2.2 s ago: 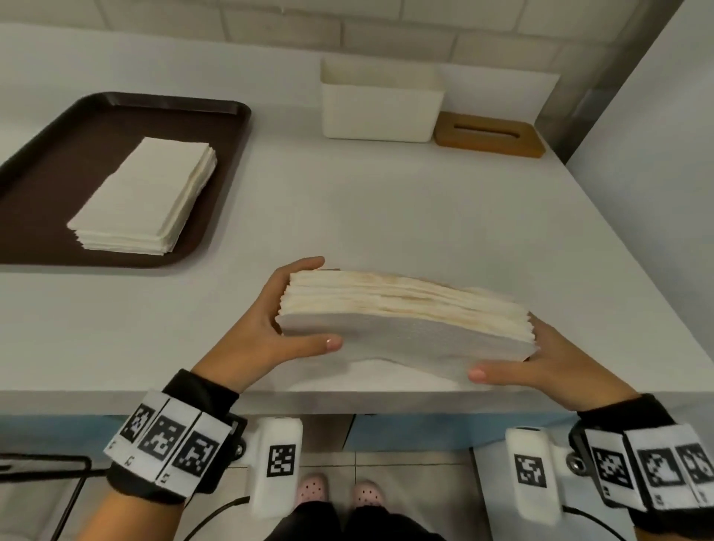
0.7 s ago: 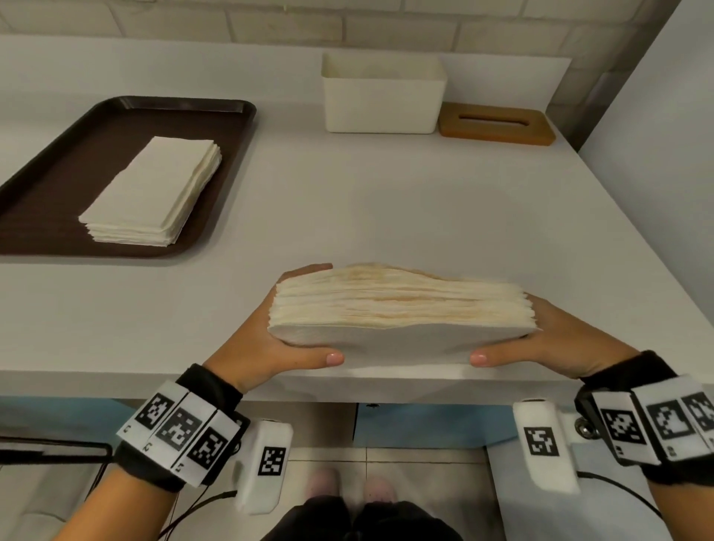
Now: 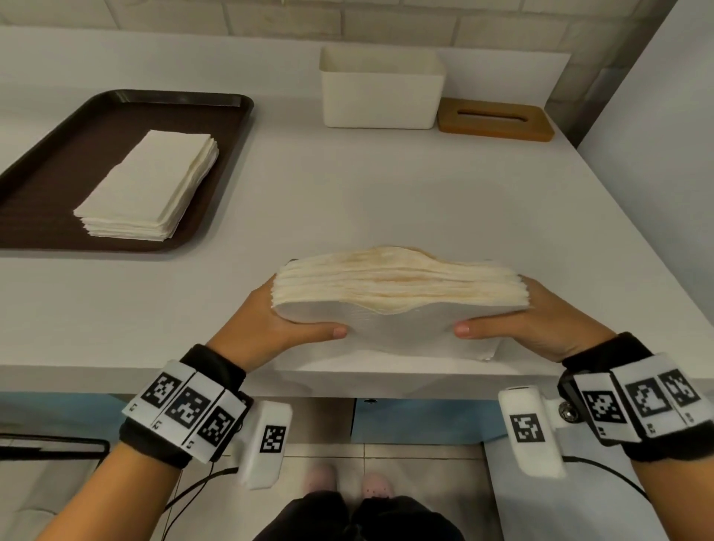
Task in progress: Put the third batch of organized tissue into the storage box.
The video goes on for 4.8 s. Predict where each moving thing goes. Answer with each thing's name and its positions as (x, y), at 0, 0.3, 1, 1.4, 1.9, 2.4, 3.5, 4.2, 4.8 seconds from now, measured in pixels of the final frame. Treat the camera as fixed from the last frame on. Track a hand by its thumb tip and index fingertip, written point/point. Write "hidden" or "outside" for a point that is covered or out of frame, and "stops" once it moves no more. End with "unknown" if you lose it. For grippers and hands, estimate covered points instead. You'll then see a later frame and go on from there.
stack of white tissues: (399, 299) (396, 293) (417, 131) (438, 161) (498, 200) (508, 175) (428, 279) (408, 282) outside
left hand: (350, 333)/(344, 267) (344, 317)/(340, 267) (350, 107)/(343, 99) (437, 143)/(433, 129) (493, 206)/(464, 158) (479, 266)/(454, 208) (393, 316)/(389, 254) (371, 308)/(368, 262) outside
right hand: (456, 332)/(437, 275) (445, 324)/(427, 270) (478, 225)/(456, 194) (472, 257)/(487, 217) (469, 236)/(478, 197) (512, 173)/(502, 148) (472, 311)/(456, 259) (456, 326)/(439, 271) outside

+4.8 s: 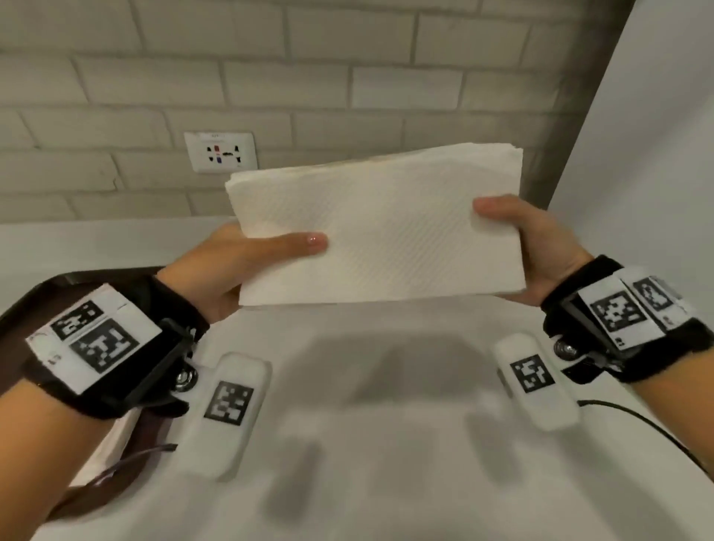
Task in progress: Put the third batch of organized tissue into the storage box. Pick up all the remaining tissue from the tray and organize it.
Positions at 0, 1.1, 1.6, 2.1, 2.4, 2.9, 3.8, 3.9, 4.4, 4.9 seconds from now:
stack of white tissues: (382, 229) (337, 231) stops
stack of white tissues: (109, 448) (109, 448) (109, 448) (109, 448) (109, 448) (87, 395) (100, 382) (97, 390) (92, 403) (51, 373)
right hand: (492, 222)/(444, 206) (363, 231)/(372, 229) (349, 225)/(358, 231) (289, 214)/(291, 209) (154, 308)/(176, 291) (112, 355)/(143, 339) (138, 331)/(151, 323) (129, 339)/(152, 331) (115, 362)/(144, 353) (90, 326)/(93, 324)

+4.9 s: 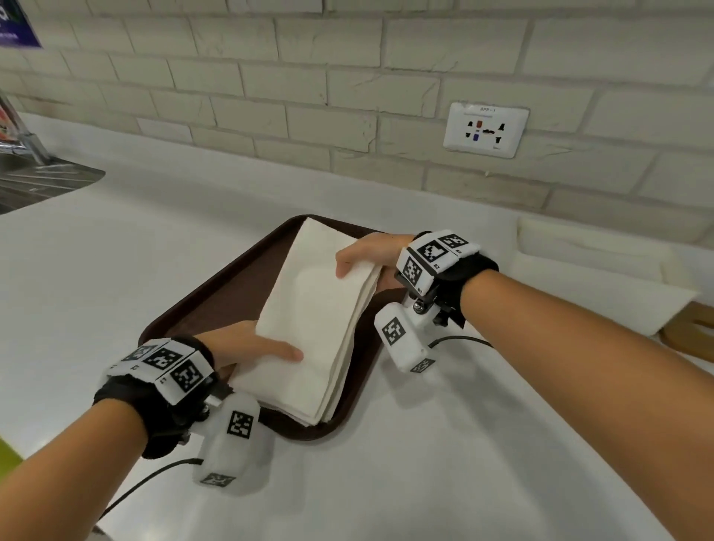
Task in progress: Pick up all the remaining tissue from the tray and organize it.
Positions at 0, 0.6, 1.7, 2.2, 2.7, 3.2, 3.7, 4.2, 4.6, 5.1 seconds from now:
stack of white tissues: (312, 319) (434, 234) outside (665, 477) (673, 434) (650, 457) (698, 472) (666, 460) (649, 448) (658, 449)
left hand: (308, 376)/(298, 348) (366, 182)/(388, 209) (661, 362)/(639, 326) (569, 455)/(535, 381) (550, 414)/(556, 374) (547, 453)/(548, 400) (548, 412)/(565, 359) (551, 414)/(525, 330) (528, 438)/(559, 392) (553, 449)/(533, 388)
right hand: (334, 278)/(335, 276) (493, 224)/(484, 216) outside (706, 509)/(703, 437) (705, 476)/(687, 430) (689, 520)/(661, 444) outside (667, 466)/(659, 416) (699, 496)/(669, 424) (693, 465)/(689, 401)

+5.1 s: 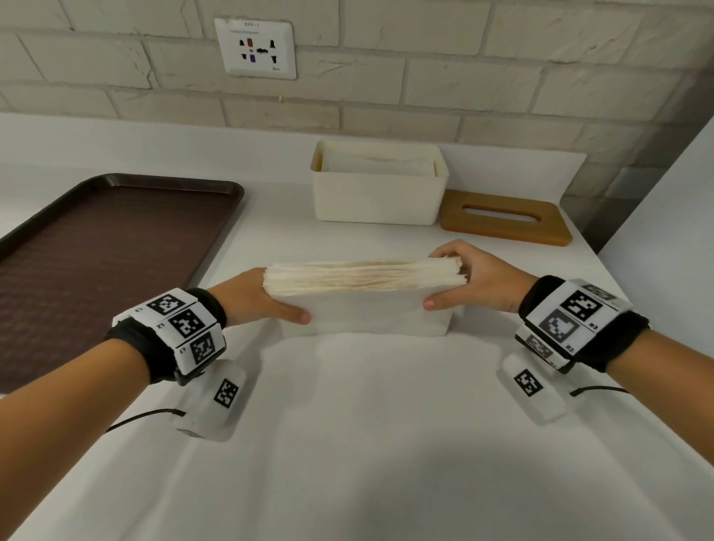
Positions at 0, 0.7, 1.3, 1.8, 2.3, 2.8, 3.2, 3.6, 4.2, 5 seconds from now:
stack of white tissues: (365, 294) (428, 235) (421, 244) (425, 244) (395, 296) (340, 429) (339, 451) (339, 423) (366, 342) (368, 321)
left hand: (315, 325)/(321, 286) (423, 271)/(397, 205) (421, 294)/(404, 237) (415, 300)/(410, 259) (339, 284)/(327, 255) (278, 459)/(272, 363) (266, 503)/(292, 408) (271, 433)/(286, 378) (312, 353)/(318, 312) (325, 348)/(322, 302)
right hand: (422, 305)/(425, 260) (431, 237)/(435, 209) (418, 247)/(429, 214) (422, 232)/(432, 200) (460, 320)/(461, 277) (413, 477)/(419, 395) (401, 511)/(383, 426) (407, 463)/(379, 396) (415, 368)/(411, 322) (417, 340)/(413, 305)

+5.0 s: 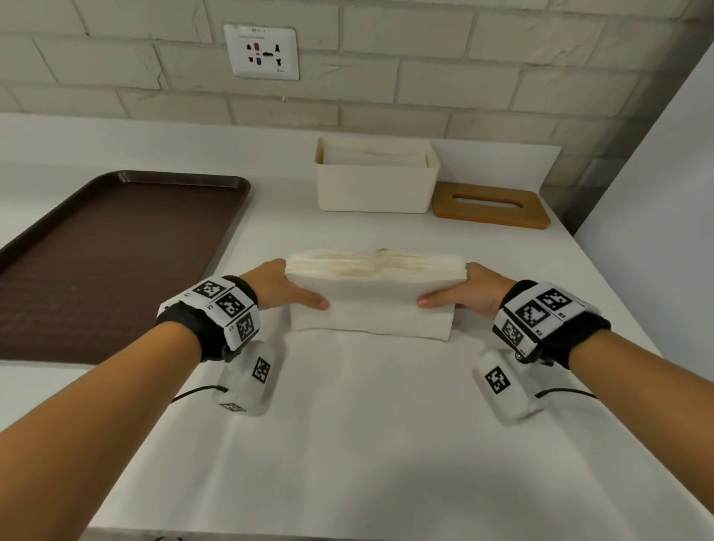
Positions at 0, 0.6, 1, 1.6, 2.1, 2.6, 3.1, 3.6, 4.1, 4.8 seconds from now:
stack of white tissues: (375, 292) (408, 253) (403, 257) (409, 248) (420, 208) (397, 197) (385, 145) (380, 173) (374, 176) (370, 167)
slotted wooden lid: (490, 205) (490, 205) (490, 205) (490, 205) (490, 205) (490, 205) (490, 205) (490, 205) (490, 205) (479, 195)
left hand: (341, 311)/(332, 278) (410, 210)/(406, 176) (420, 226)/(385, 155) (441, 245)/(431, 204) (378, 220)/(369, 205) (371, 131)/(364, 164) (364, 126)/(346, 129) (354, 153)/(332, 152) (360, 158)/(336, 180) (351, 182)/(335, 159)
right hand: (418, 307)/(413, 279) (419, 296)/(423, 253) (416, 279)/(422, 249) (413, 250)/(421, 220) (492, 189)/(504, 170) (441, 156)/(448, 170) (421, 103)/(436, 120) (405, 142)/(425, 149) (395, 161)/(393, 161) (466, 226)/(462, 205)

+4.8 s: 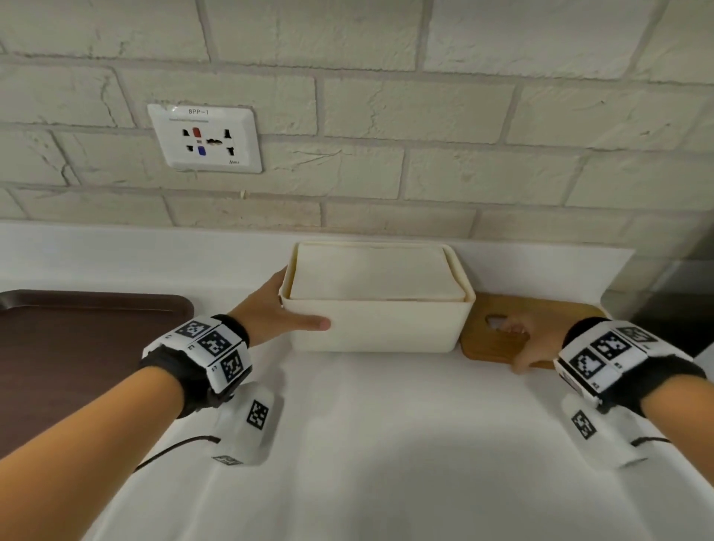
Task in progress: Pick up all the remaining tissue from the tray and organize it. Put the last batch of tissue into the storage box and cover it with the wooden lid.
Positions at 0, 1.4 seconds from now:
slotted wooden lid: (530, 328) (355, 269)
left hand: (337, 330)/(315, 274) (333, 322)/(284, 252)
right hand: (513, 375)/(499, 328) (326, 279)/(333, 252)

